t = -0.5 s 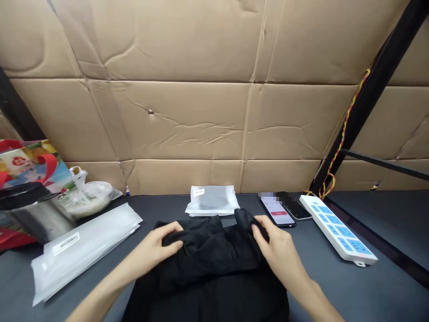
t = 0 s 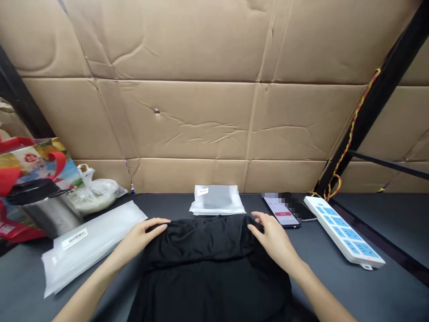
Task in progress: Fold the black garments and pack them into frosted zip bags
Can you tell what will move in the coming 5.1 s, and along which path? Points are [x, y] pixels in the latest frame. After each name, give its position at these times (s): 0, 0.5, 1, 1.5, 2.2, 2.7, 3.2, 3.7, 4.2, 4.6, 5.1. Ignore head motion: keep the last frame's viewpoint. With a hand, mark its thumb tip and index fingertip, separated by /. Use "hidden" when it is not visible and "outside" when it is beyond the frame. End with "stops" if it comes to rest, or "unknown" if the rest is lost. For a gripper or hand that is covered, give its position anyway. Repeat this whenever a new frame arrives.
black garment: [204, 241] [219, 269] [202, 266] [209, 261] [200, 261] [197, 248] [217, 272] stops
frosted zip bag: [217, 199] [217, 199] [217, 199] [217, 199] [217, 199] [217, 199] [216, 197] [209, 231] [212, 236] [214, 234] [217, 231]
right hand: [252, 224]/[252, 217] [284, 245]/[282, 253] [227, 211]/[224, 213] [253, 238]/[251, 243] [221, 235]/[212, 223] [221, 220]/[219, 216] [225, 206]/[223, 207] [197, 236]/[192, 230] [223, 250]/[218, 253] [247, 238]/[242, 241] [252, 238]/[248, 231]

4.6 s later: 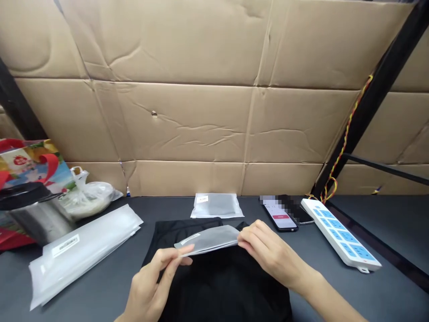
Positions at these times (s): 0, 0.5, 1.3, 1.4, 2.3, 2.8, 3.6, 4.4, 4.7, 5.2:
black garment: hidden [223, 236] [217, 258] [212, 264] [202, 268] [217, 261] [208, 251] [210, 275] [208, 277] [206, 268]
frosted zip bag: [211, 239] [214, 236] [208, 245] [203, 246] [100, 240] stops
left hand: [177, 263]/[185, 251] [179, 259]/[187, 246] [179, 242]/[194, 262] [186, 241]/[192, 239] [178, 256]/[179, 257] [178, 265]/[174, 267] [164, 235]/[165, 233] [139, 278]/[150, 260] [159, 236]/[164, 234] unknown
right hand: [245, 243]/[240, 246] [249, 243]/[245, 235] [224, 259]/[217, 263] [222, 264]/[211, 266] [198, 297]/[199, 287] [259, 239]/[258, 241] [256, 228]/[258, 218] [258, 250]/[257, 251] [223, 230]/[217, 229] [242, 250]/[244, 247]

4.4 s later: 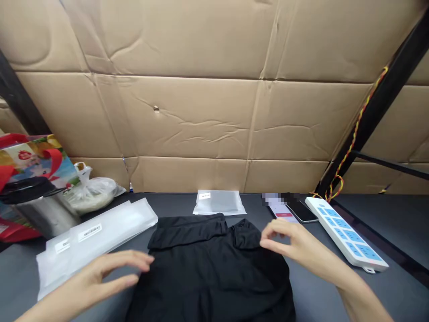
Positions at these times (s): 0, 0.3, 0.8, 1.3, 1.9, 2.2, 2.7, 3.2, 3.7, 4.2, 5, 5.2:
black garment: [214, 273] [211, 274] [210, 265] [215, 264] [204, 282] stops
black garment: hidden hidden hidden hidden hidden hidden hidden hidden [211, 241] [211, 242] [198, 263] [195, 261]
frosted zip bag: [219, 202] [219, 202] [219, 202] [219, 202] [221, 190] [201, 224] [199, 237] [204, 234] [206, 239] [196, 240] [117, 230] [102, 229]
left hand: [142, 272]/[153, 255] [162, 231]/[167, 229] unknown
right hand: [262, 248]/[261, 249] [226, 227]/[220, 226] [245, 248]/[247, 244] [254, 214]/[251, 217] [239, 187]/[238, 189] [235, 204]/[231, 206] [211, 237]/[202, 237] [244, 224]/[239, 211] [220, 251]/[212, 233] [218, 243]/[213, 246] [175, 300]/[181, 265] [182, 282]/[180, 266]

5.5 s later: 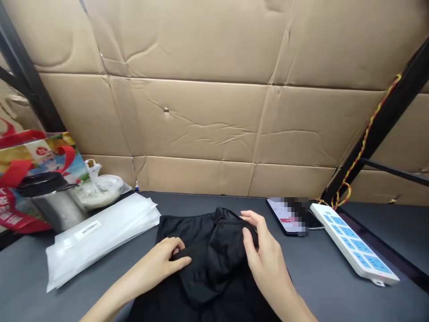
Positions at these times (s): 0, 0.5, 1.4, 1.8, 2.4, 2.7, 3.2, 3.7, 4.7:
black garment: [216, 256] [213, 256] [219, 244] [225, 268] [216, 263] [214, 267] [219, 265] [222, 261] [221, 260]
left hand: [188, 256]/[186, 254] [186, 236]/[184, 235] [148, 251]/[158, 244] unknown
right hand: [248, 232]/[242, 216] [243, 245]/[238, 240] [282, 243]/[278, 244] [279, 258]/[277, 263] [245, 223]/[233, 217] [244, 246]/[238, 229] [253, 229]/[255, 228] [269, 210]/[258, 210] [261, 218]/[254, 213]

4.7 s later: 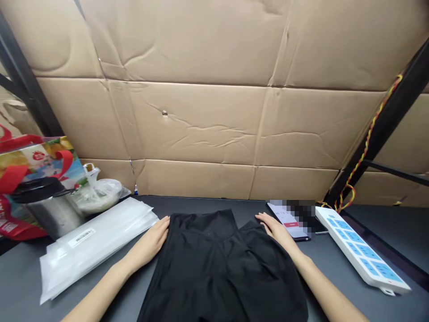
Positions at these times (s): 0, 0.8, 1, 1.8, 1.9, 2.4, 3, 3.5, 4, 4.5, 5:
black garment: [223, 268] [223, 268] [223, 268] [223, 268] [223, 268] [223, 268] [212, 276] [211, 284] [217, 281] stops
left hand: [168, 230]/[174, 219] [168, 230]/[175, 219] [169, 230]/[175, 219] [168, 231]/[174, 219] [168, 230]/[175, 219] [164, 219]/[169, 213] [174, 220]/[175, 218] [162, 247]/[168, 242] [167, 252]/[180, 244] [164, 257]/[172, 254] unknown
right hand: [262, 223]/[255, 217] [263, 224]/[255, 218] [263, 223]/[255, 217] [263, 223]/[255, 218] [263, 223]/[255, 218] [264, 215]/[254, 210] [229, 215]/[228, 209] [241, 238]/[232, 241] [258, 228]/[262, 227] [266, 254]/[256, 253] [282, 310]/[280, 308]

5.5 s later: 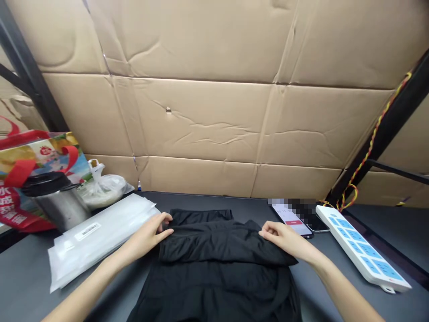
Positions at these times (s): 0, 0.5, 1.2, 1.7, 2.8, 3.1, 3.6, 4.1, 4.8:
black garment: [221, 243] [223, 239] [202, 243] [213, 243] [207, 252] [206, 249] [249, 210] [211, 251] [201, 229]
frosted zip bag: [109, 231] [109, 231] [109, 231] [109, 231] [109, 231] [113, 227] [195, 228] [191, 228] [198, 227]
left hand: [173, 227]/[173, 226] [178, 221]/[175, 226] [185, 229]/[182, 237] [183, 237]/[187, 237] [160, 225]/[158, 220] [125, 225]/[121, 228] [207, 243]/[205, 247] [202, 233]/[196, 241] [204, 254]/[209, 240]
right hand: [260, 230]/[265, 239] [272, 221]/[275, 234] [213, 232]/[216, 233] [242, 225]/[248, 225] [206, 286]/[196, 241] [211, 272]/[197, 240] [257, 206]/[248, 198] [234, 265]/[201, 255] [207, 251]/[194, 232]

